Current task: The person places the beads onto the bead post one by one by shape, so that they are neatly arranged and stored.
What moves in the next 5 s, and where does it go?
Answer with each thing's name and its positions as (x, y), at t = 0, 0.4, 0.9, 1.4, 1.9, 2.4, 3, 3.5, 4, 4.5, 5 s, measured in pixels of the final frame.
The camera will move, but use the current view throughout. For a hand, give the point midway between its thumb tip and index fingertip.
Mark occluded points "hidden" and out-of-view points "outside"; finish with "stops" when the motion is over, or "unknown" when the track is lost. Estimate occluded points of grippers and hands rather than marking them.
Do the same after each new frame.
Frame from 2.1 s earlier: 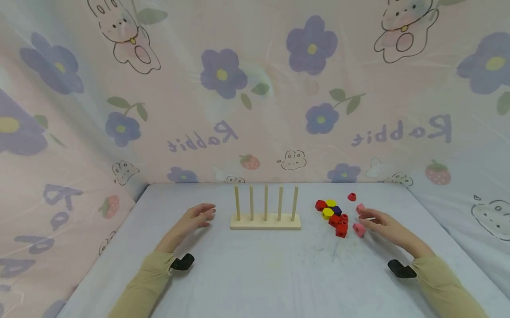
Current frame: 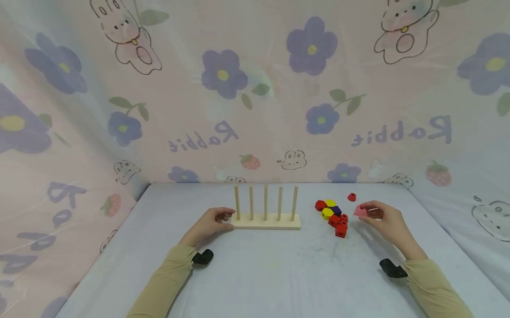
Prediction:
pink triangular bead: (360, 213) (333, 187) (270, 178) (239, 184) (237, 183) (237, 191) (239, 212) (239, 217) stops
right hand: (364, 214) (337, 189) (271, 179) (240, 184) (237, 182) (238, 189) (243, 212) (245, 215) (253, 215) (298, 215) (363, 199)

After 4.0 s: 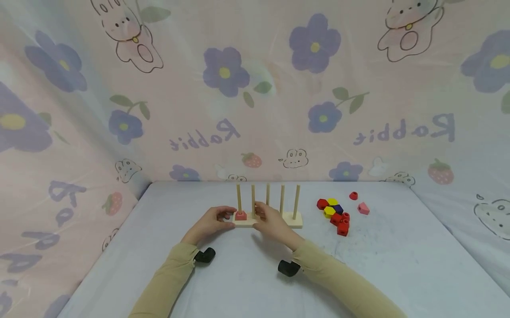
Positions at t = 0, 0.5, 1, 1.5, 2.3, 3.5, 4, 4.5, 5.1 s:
pink triangular bead: (363, 208) (363, 208) (363, 208) (362, 208) (363, 210) (366, 217) (359, 203) (325, 180) (276, 173)
right hand: (255, 214) (300, 214) (364, 198) (365, 206) (368, 208) (368, 220) (361, 204) (328, 181) (279, 174)

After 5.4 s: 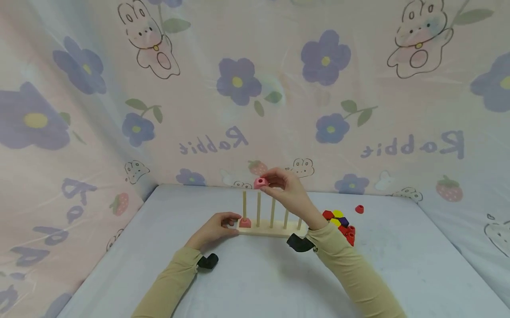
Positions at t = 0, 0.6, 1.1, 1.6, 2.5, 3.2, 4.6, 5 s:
pink triangular bead: (261, 183) (245, 189) (244, 196) (245, 206) (244, 218) stops
right hand: (263, 184) (246, 190) (246, 196) (249, 204) (253, 219) (290, 233) (349, 243) (350, 246)

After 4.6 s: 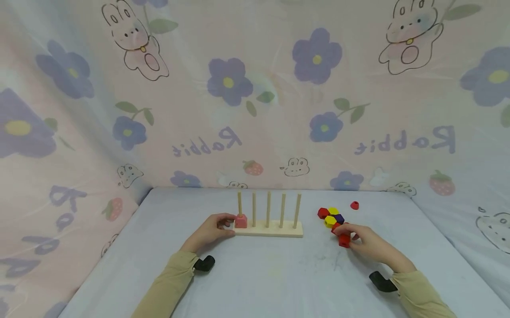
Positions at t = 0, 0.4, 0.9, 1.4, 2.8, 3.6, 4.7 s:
red cube bead: (344, 240) (344, 243) (343, 241) (336, 222) (259, 186) (252, 188) (254, 220)
right hand: (344, 240) (345, 244) (346, 243) (341, 223) (261, 187) (255, 188) (258, 221)

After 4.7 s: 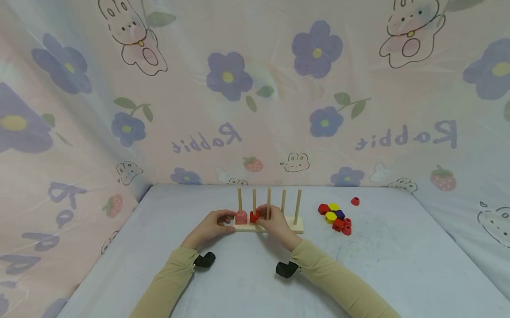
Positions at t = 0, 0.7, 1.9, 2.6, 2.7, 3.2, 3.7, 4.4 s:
red cube bead: (338, 225) (338, 225) (338, 225) (338, 225) (338, 225) (338, 227) (332, 208) (289, 177)
right hand: (259, 218) (265, 214) (337, 218) (341, 224) (341, 224) (338, 229) (335, 210) (291, 179)

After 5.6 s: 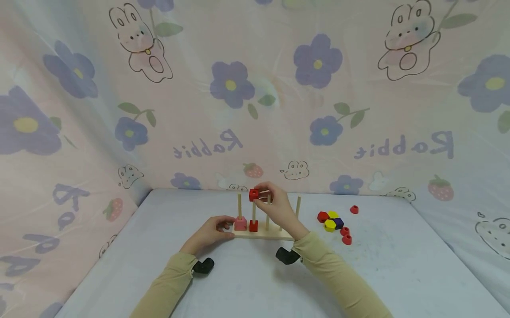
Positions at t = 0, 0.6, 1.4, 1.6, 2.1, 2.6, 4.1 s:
red cube bead: (254, 194) (254, 218) stops
right hand: (256, 196) (258, 219) (282, 235) (301, 237) (335, 219) (338, 220) (341, 224)

